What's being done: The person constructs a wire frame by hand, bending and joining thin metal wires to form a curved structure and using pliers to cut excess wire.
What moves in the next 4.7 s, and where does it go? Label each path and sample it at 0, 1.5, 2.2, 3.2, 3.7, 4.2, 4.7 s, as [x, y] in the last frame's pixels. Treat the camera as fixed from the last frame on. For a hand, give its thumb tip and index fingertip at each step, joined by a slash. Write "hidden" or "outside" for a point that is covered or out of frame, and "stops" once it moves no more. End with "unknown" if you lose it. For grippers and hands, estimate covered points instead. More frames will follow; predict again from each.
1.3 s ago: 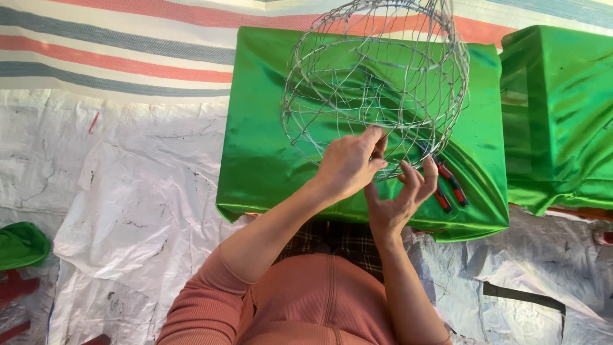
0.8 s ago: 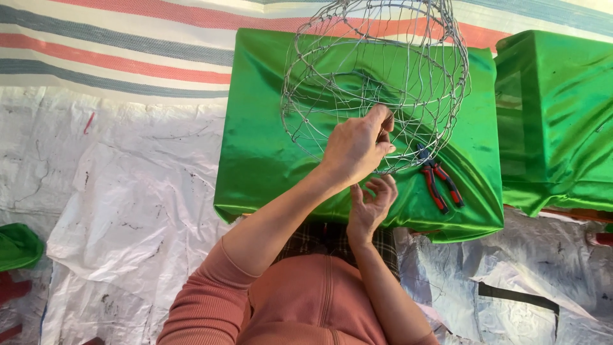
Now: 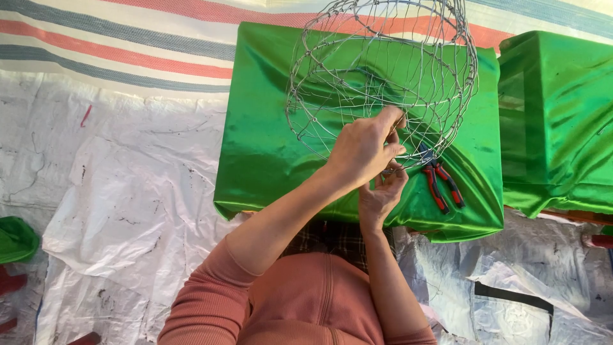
domed wire frame: [383, 79] [390, 81] [390, 85] [390, 89] [392, 103] [386, 113] [387, 113]
left hand: [400, 151]/[402, 127] [368, 171]/[369, 150] [352, 179]/[349, 159] [349, 207]/[356, 176] [326, 201]/[328, 193] [312, 182]/[303, 176] [331, 183]/[341, 166]
right hand: [360, 173]/[392, 164] [394, 171]/[402, 169] [391, 175]/[399, 175] [383, 180]/[392, 184] [385, 189]/[390, 192] [387, 199]/[385, 197] [366, 220]/[368, 211]

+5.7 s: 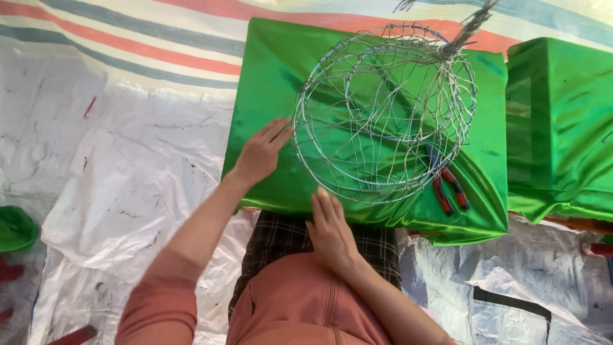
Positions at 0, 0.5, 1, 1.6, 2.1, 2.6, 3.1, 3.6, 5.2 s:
domed wire frame: [386, 113] [387, 112] [388, 108] [386, 102] [383, 104] [381, 99] stops
left hand: [276, 143]/[291, 130] [280, 138]/[305, 126] [290, 134]/[305, 121] [287, 131]/[301, 122] [283, 141]/[298, 132] [286, 157]/[291, 143] [329, 153]/[307, 120] [320, 153]/[307, 127] [311, 137]/[301, 104]
right hand: [306, 219]/[312, 195] [317, 180]/[315, 147] [318, 150]/[312, 128] [328, 142]/[313, 126] [324, 157]/[315, 133] [340, 212]/[334, 197] [367, 182]/[362, 180] [416, 177]/[433, 166] [522, 237]/[532, 228]

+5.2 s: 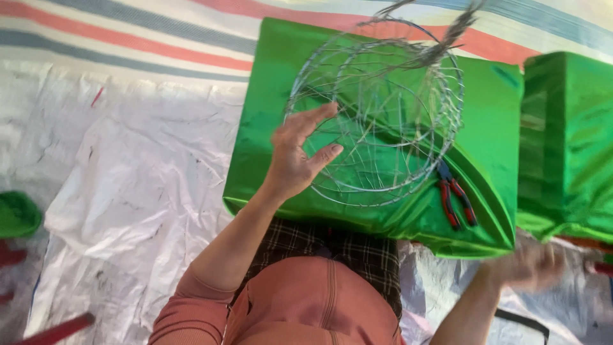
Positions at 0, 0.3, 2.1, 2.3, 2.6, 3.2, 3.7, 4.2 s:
bunch of loose thin wires: hidden hidden hidden hidden [401, 233] [390, 264] [310, 258] [313, 261]
left hand: [340, 145]/[332, 110] [247, 160]/[232, 140] [233, 174]/[227, 162] [240, 154]/[236, 147] [265, 157]/[269, 151] [369, 279]/[391, 260] [301, 200]/[308, 209] [318, 223]/[327, 223]
right hand: [544, 258]/[556, 248] [430, 276]/[443, 274] unknown

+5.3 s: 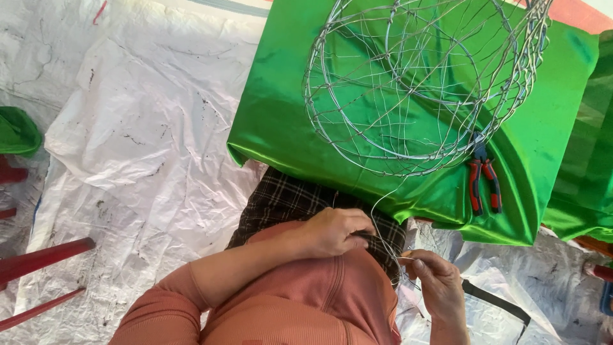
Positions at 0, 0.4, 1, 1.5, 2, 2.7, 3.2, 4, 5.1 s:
red-handled pliers: [482, 172] [482, 172] [482, 172] [482, 172] [482, 172] [482, 172] [488, 169] [431, 262] [580, 176]
thin wire strand: [402, 258] [405, 258] [404, 255] [445, 266] [456, 248] [476, 214] [333, 178] [364, 205] [546, 119]
bunch of loose thin wires: [385, 241] [384, 240] [376, 242] [363, 216] [344, 214] [366, 232] [384, 247] stops
left hand: [367, 245]/[373, 235] [367, 231]/[369, 229] [370, 242]/[377, 241] [354, 258]/[365, 257] [363, 253]/[350, 253] [386, 211]/[394, 216] [319, 178]/[326, 173] [344, 206]/[359, 210] [563, 126]/[524, 138]
right hand: [414, 261]/[404, 258] [418, 263]/[411, 259] [423, 258]/[413, 255] [484, 252]/[495, 254] [596, 310]/[607, 300] [457, 234]/[480, 212] [484, 181]/[496, 181] [410, 292]/[401, 271] [524, 199]/[556, 220]

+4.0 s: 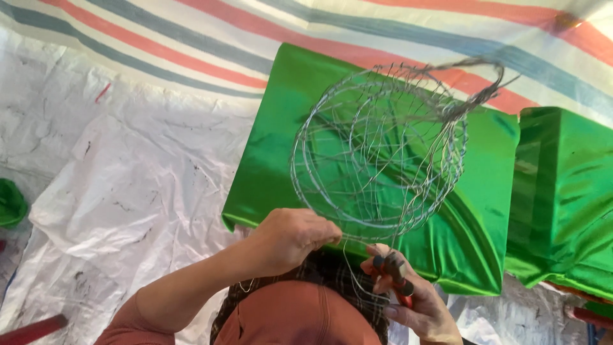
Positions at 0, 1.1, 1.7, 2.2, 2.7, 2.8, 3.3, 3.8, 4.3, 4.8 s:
red-handled pliers: [396, 277] [480, 198] [461, 208] [451, 216] [446, 221] [446, 223] [447, 229] [433, 241] [438, 247] [431, 229]
thin wire strand: [341, 236] [456, 161] [436, 163] [437, 170] [433, 172] [433, 175] [432, 185] [414, 207] [420, 215] [408, 195]
left hand: [325, 238]/[337, 240] [459, 164]/[442, 174] [413, 167]/[419, 177] [414, 172]/[438, 162] [419, 178]/[435, 164] [413, 181]/[437, 167] [418, 191]/[437, 176] [411, 216]/[416, 213] [418, 219]/[419, 236] [407, 199]/[411, 204]
right hand: [386, 310]/[377, 293] [458, 220]/[484, 235] [437, 240]/[439, 224] [425, 243]/[429, 236] [419, 249]/[429, 238] [417, 251]/[426, 242] [425, 248]/[483, 211] [416, 262]/[434, 216] [415, 259]/[417, 228] [425, 237]/[442, 207]

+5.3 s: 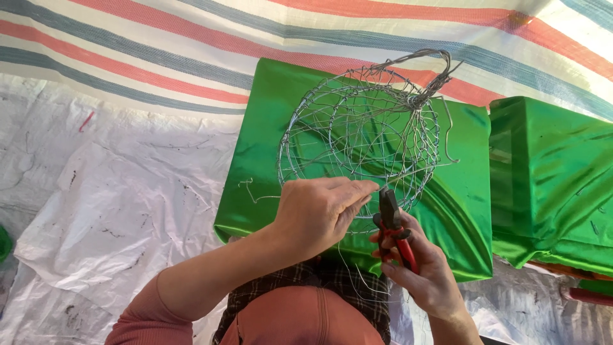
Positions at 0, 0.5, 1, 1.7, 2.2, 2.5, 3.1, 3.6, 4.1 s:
red-handled pliers: [393, 227] [392, 232] [398, 226] [402, 228] [405, 234] [402, 231] [394, 236] [370, 244] [370, 243]
thin wire strand: [375, 189] [370, 196] [369, 191] [373, 198] [327, 252] [318, 245] [322, 232] [332, 218] [325, 225]
left hand: [370, 196]/[377, 187] [368, 201]/[373, 195] [363, 197]/[367, 193] [369, 204]/[381, 215] [372, 215]/[379, 227] [367, 213]/[378, 223] [353, 224]/[367, 225] [347, 215]/[350, 209] [347, 215]/[350, 210]
right hand: [382, 265]/[379, 237] [379, 260]/[392, 260] [386, 258]/[393, 251] [385, 262]/[387, 225] [387, 261]/[397, 255] [387, 249]/[399, 249] [388, 265]/[388, 246] [358, 269]/[365, 250] [362, 261]/[366, 246]

